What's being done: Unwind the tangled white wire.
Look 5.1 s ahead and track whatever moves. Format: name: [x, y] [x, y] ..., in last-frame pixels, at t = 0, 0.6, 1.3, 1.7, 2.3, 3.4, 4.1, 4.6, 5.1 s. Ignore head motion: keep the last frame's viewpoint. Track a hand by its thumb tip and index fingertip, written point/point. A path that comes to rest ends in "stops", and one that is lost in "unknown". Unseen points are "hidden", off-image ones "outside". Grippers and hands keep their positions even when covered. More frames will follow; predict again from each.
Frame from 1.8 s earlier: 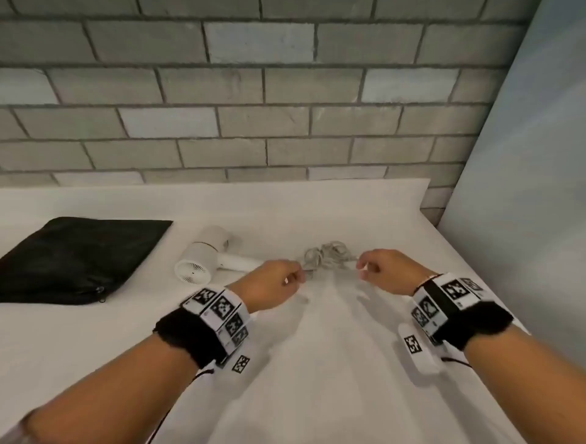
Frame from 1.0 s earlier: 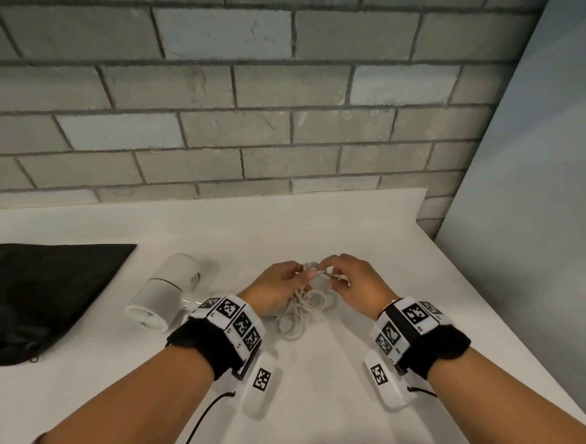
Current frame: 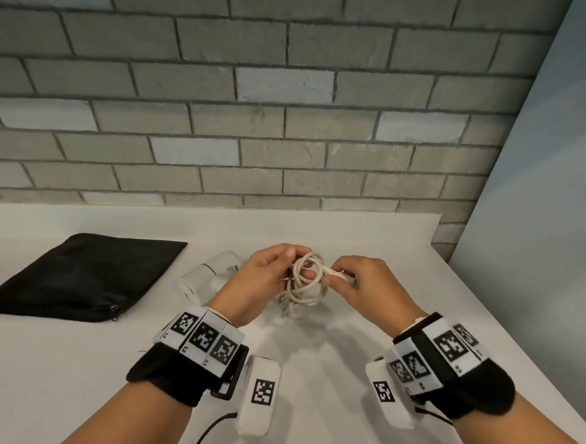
white power cord: [305, 281] [298, 297] [297, 300] [300, 302] [308, 316] [297, 336] [341, 309] [311, 314] [308, 299]
left hand: [296, 252]/[314, 256] [282, 258]/[287, 271] [278, 249]/[288, 267] [297, 271]/[299, 270] [311, 281]/[302, 283] [275, 231]/[273, 229] [334, 352]/[357, 328] [317, 272]/[309, 283] [297, 253]/[294, 273]
right hand: [322, 275]/[328, 276] [317, 280]/[310, 281] [300, 317]/[297, 294] [309, 299]/[306, 274] [308, 289]/[300, 283] [294, 317]/[291, 304] [361, 221]/[343, 227] [321, 288]/[324, 275] [320, 276]/[325, 278]

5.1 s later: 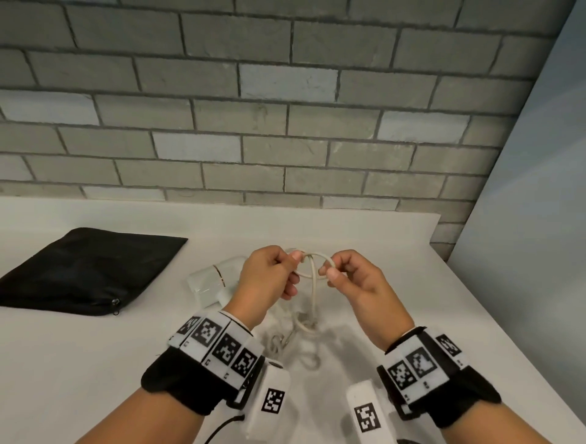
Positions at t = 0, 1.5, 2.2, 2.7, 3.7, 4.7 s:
white power cord: [309, 295] [307, 288] [306, 302] [302, 299] [324, 273] [315, 294]
left hand: [299, 249]/[296, 269] [282, 234]/[277, 253] [297, 241]/[298, 241] [290, 225]/[293, 215] [317, 284]/[323, 280] [312, 270]/[312, 268]
right hand: [322, 272]/[327, 274] [364, 265]/[365, 241] [375, 265]/[367, 264] [303, 301]/[300, 298] [327, 254]/[325, 277] [335, 267]/[331, 261]

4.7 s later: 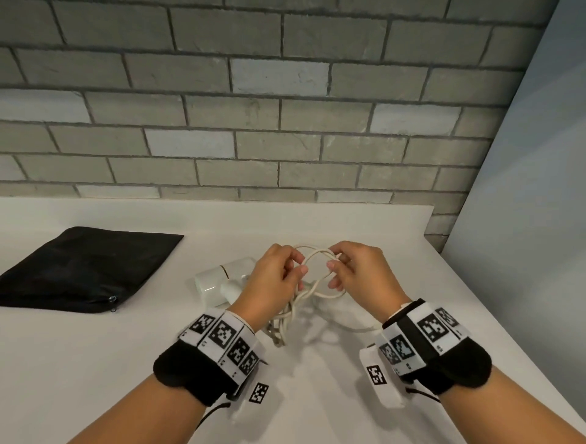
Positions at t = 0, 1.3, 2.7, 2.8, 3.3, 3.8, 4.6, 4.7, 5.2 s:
white power cord: [309, 286] [284, 276] [287, 283] [292, 289] [305, 298] [306, 280] [297, 286] [301, 291] [297, 309]
left hand: [305, 262]/[305, 260] [260, 249]/[259, 258] [278, 247]/[281, 264] [270, 246]/[270, 261] [302, 243]/[294, 256] [275, 224]/[278, 236] [278, 233]/[281, 248] [287, 243]/[287, 260] [296, 244]/[297, 261]
right hand: [328, 259]/[324, 253] [341, 222]/[336, 224] [295, 291]/[292, 292] [308, 290]/[306, 292] [301, 265]/[302, 249] [369, 238]/[360, 239] [420, 224]/[407, 228] [425, 216]/[410, 219] [313, 258]/[305, 235]

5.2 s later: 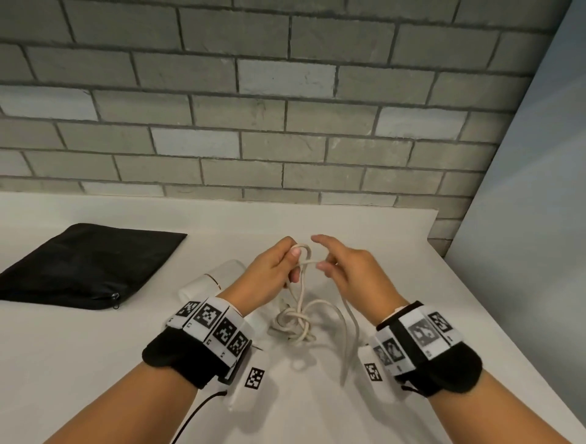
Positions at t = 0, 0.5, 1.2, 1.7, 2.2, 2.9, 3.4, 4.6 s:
white power cord: [299, 311] [301, 305] [296, 286] [297, 283] [290, 274] [298, 274] [292, 279] [287, 287]
left hand: [300, 246]/[300, 263] [271, 246]/[277, 255] [293, 238]/[301, 229] [295, 273]/[293, 286] [279, 252]/[277, 269] [266, 247]/[264, 263] [284, 257]/[278, 252] [258, 254]/[258, 253]
right hand: [317, 260]/[309, 237] [404, 204]/[397, 209] [305, 282]/[301, 288] [315, 266]/[318, 265] [307, 275]/[303, 262] [366, 277]/[352, 259] [309, 268]/[311, 271] [396, 243]/[391, 250]

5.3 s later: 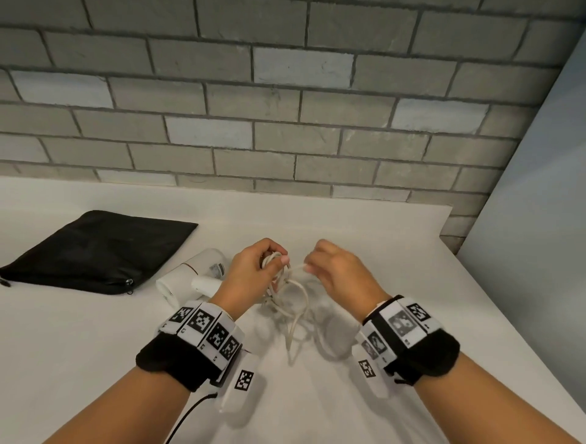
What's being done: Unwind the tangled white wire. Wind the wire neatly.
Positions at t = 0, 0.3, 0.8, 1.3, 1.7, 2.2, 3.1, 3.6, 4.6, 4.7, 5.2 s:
white power cord: [291, 298] [292, 289] [284, 304] [299, 284] [319, 275] [317, 279] [328, 293] [339, 281] [326, 256] [320, 256] [311, 250]
left hand: [286, 256]/[287, 257] [275, 241]/[276, 245] [281, 253]/[285, 255] [303, 287]/[289, 287] [225, 236]/[231, 241] [323, 284]/[316, 283] [339, 286]/[333, 308] [266, 234]/[261, 249] [307, 241]/[309, 256] [298, 231]/[300, 251] [289, 232]/[289, 254]
right hand: [302, 261]/[306, 264] [341, 238]/[336, 243] [359, 265]/[355, 263] [301, 277]/[306, 293] [343, 274]/[336, 285] [327, 259]/[327, 275] [338, 260]/[339, 274] [356, 259]/[354, 272] [339, 292]/[336, 277] [356, 283]/[350, 283] [356, 266]/[347, 268]

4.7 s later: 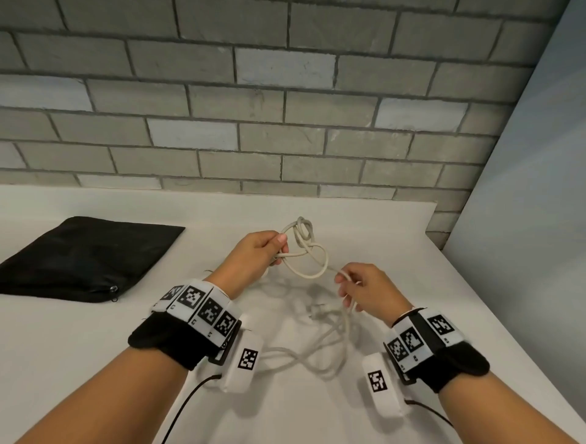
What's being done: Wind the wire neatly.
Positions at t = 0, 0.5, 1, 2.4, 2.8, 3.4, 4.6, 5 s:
white power cord: [307, 256] [297, 251] [307, 269] [295, 233] [292, 254] [295, 256] [306, 273] [327, 273]
left hand: [283, 232]/[286, 252] [275, 233]/[275, 255] [286, 224]/[287, 242] [240, 177]/[231, 198] [288, 208]/[283, 230] [261, 233]/[265, 245] [288, 213]/[289, 229] [294, 229]/[295, 248]
right hand: [343, 281]/[337, 282] [342, 265]/[334, 267] [317, 226]/[322, 217] [351, 296]/[356, 288] [292, 245]/[286, 248] [315, 256]/[315, 256] [324, 252]/[302, 258] [411, 190]/[396, 175]

